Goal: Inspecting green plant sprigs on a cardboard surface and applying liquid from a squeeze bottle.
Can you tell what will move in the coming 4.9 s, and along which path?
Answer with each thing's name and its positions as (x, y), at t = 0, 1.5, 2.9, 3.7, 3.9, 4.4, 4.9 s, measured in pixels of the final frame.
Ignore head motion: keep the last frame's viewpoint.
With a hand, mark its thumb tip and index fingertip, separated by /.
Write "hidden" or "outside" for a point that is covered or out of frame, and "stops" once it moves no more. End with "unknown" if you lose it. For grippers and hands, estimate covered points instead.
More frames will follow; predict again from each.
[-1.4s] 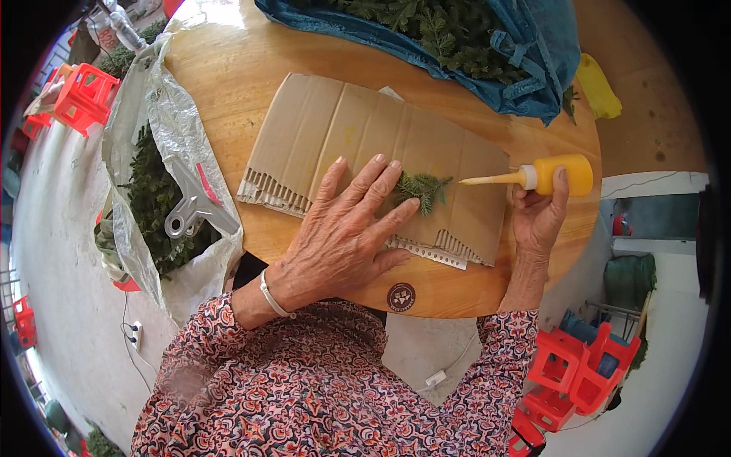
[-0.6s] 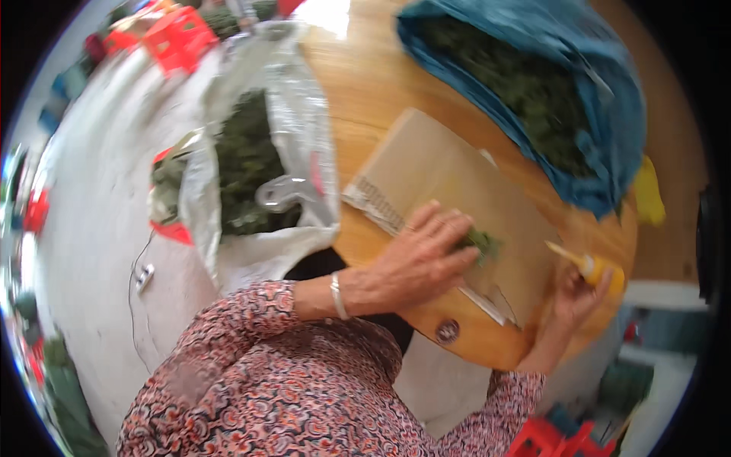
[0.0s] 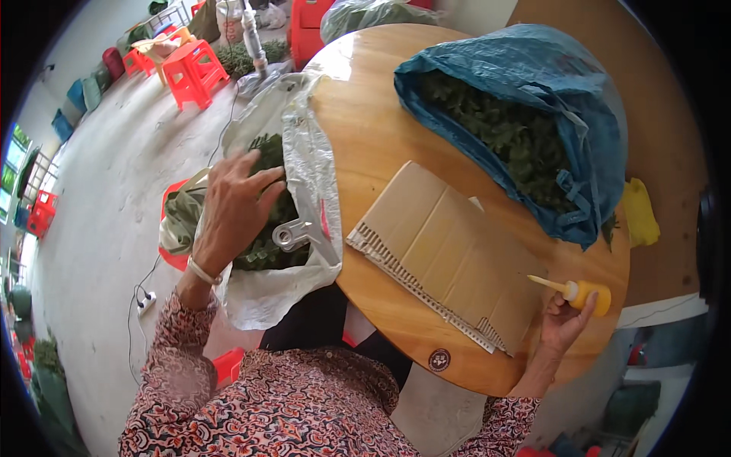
yellow squeeze bottle: (586, 297) (586, 297) (570, 323) (571, 338) (570, 341) (568, 353) (567, 362)
left hand: (284, 186)/(285, 169) (444, 310)/(466, 288) (440, 315)/(453, 295) stops
right hand: (594, 294)/(579, 286) (596, 298)/(580, 285) (567, 323)/(574, 303) (571, 337)/(575, 320) (571, 342)/(574, 323) (571, 355)/(568, 335) (567, 363)/(568, 347)

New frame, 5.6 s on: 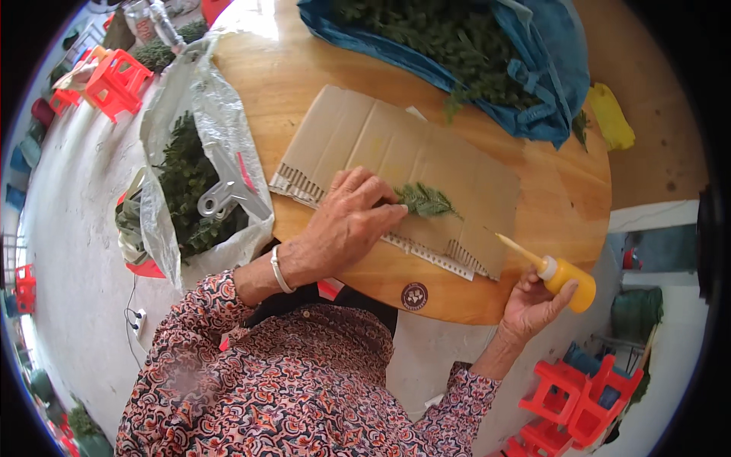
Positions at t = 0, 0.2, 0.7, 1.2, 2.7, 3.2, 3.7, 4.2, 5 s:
yellow squeeze bottle: (565, 281) (564, 283) (561, 285) (561, 285) (534, 208) (525, 207) (540, 215) (543, 216) (551, 218)
green fir sprig: (424, 201) (413, 204) (177, 169) hidden hidden hidden hidden hidden hidden
green fir sprig: (455, 102) (455, 102) (455, 102) (451, 102) (398, 192) stops
left hand: (392, 224)/(400, 215) (373, 215)/(385, 209) (158, 182)/(162, 168) (447, 121)/(429, 113) (388, 255)/(399, 204) (389, 256)/(400, 205) (386, 258)/(395, 209) (383, 256)/(392, 210) (387, 248)/(393, 207)
right hand: (574, 287)/(559, 266) (572, 287)/(556, 265) (571, 292)/(555, 270) (572, 293)/(556, 267) (541, 210)/(523, 191) (527, 204)/(514, 192) (541, 211)/(529, 202) (546, 210)/(530, 202) (556, 211)/(539, 202)

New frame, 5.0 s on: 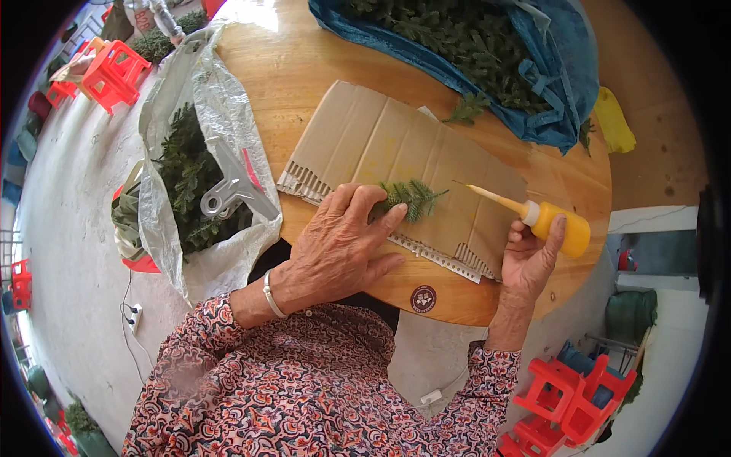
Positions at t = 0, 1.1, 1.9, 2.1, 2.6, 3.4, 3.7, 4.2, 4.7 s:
yellow squeeze bottle: (555, 226) (554, 225) (562, 247) (557, 253) (564, 248) (568, 248) (566, 249) (562, 250) (564, 255)
green fir sprig: (410, 199) (406, 170) hidden hidden hidden hidden hidden hidden hidden
green fir sprig: (466, 110) (466, 110) (468, 108) (475, 107) (449, 170) (410, 183) (430, 199) (439, 201) (445, 206)
left hand: (393, 252)/(401, 210) (384, 200)/(388, 186) (447, 122)/(441, 108) (455, 118)/(455, 105) (425, 229)/(431, 215) (386, 180)/(384, 182) (401, 197)/(419, 179) (413, 240)/(421, 208) (418, 242)/(429, 202)
right hand: (561, 220)/(543, 209) (567, 220)/(544, 203) (573, 245)/(555, 229) (571, 254)/(553, 237) (577, 248)/(559, 230) (581, 250)/(561, 229) (580, 253)/(560, 231) (573, 256)/(556, 232) (574, 265)/(562, 240)

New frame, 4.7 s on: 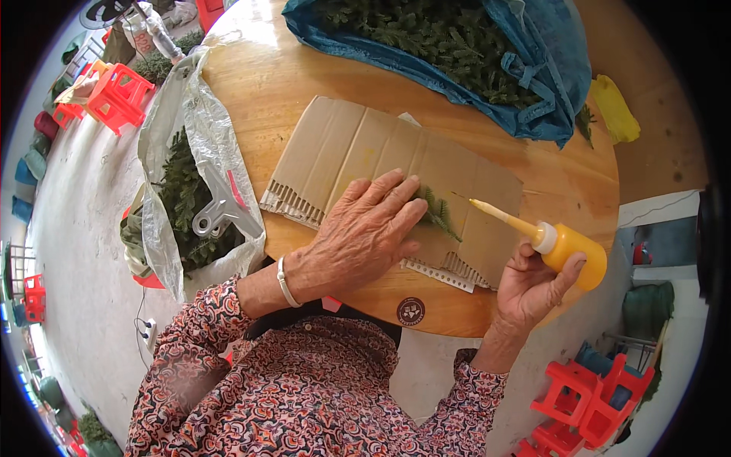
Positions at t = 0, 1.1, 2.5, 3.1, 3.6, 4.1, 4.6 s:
yellow squeeze bottle: (568, 252) (551, 254) hidden (569, 282) (573, 288) (570, 288) (563, 290)
green fir sprig: (434, 211) hidden hidden (435, 212) (431, 214) (195, 163) hidden
right hand: (579, 262)/(565, 236) (543, 251)/(546, 222) unknown

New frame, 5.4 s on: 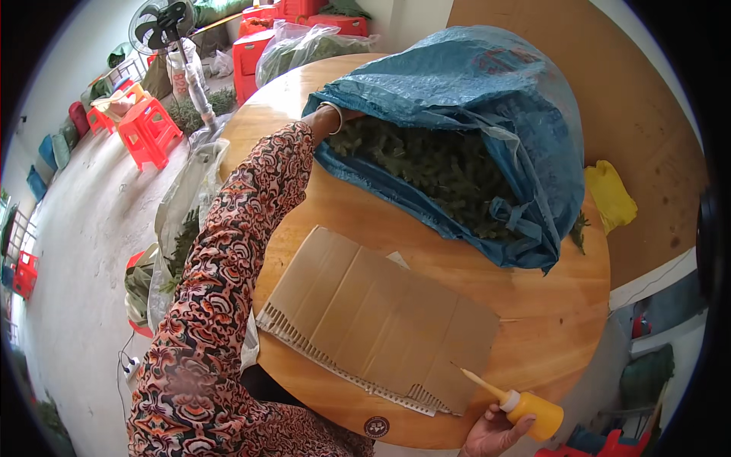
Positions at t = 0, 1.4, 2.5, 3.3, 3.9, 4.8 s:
yellow squeeze bottle: (532, 414) (535, 398) (536, 403) (542, 398) (508, 315) (463, 326)
green fir sprig: hidden hidden (356, 284) (334, 313) stops
left hand: (376, 110)/(367, 89) (313, 167)/(333, 146) (334, 301)/(320, 295) (318, 364)/(324, 337) (340, 371)/(327, 321) (339, 374)/(330, 324)
right hand: (536, 416)/(526, 400) (538, 398)/(534, 379) (542, 406)/(534, 384) (548, 402)/(537, 381) (521, 316)/(499, 299) (459, 325)/(453, 307)

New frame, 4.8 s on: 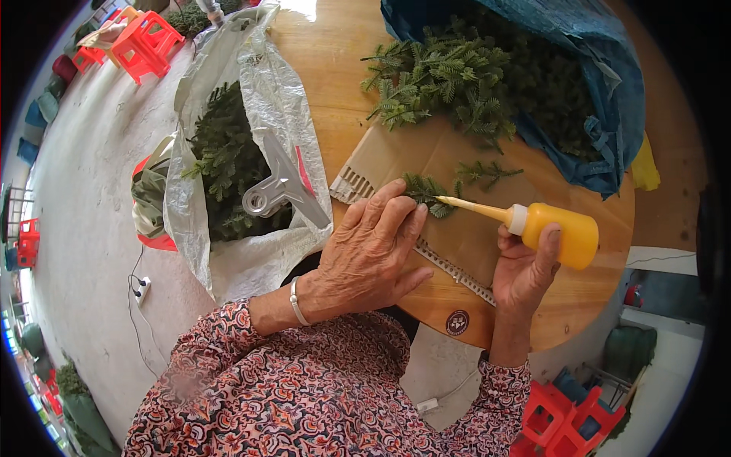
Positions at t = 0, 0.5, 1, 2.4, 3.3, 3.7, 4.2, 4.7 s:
yellow squeeze bottle: (554, 232) (563, 234) (563, 240) (572, 245) (580, 246) (577, 240) (581, 243) (584, 252)
left hand: (422, 269)/(422, 210) (418, 272)/(421, 215) (420, 272)/(423, 216) (420, 272)/(422, 214) (293, 192)/(311, 179) (392, 200)/(412, 177) (225, 145)/(222, 132) (464, 170)/(468, 160)
right hand: (555, 230)/(543, 212) (565, 229)/(552, 217) (567, 235)/(553, 223) (576, 239)/(563, 229) (591, 242)/(569, 225) (589, 235)/(569, 219) (593, 243)/(573, 224) (596, 251)/(575, 228)

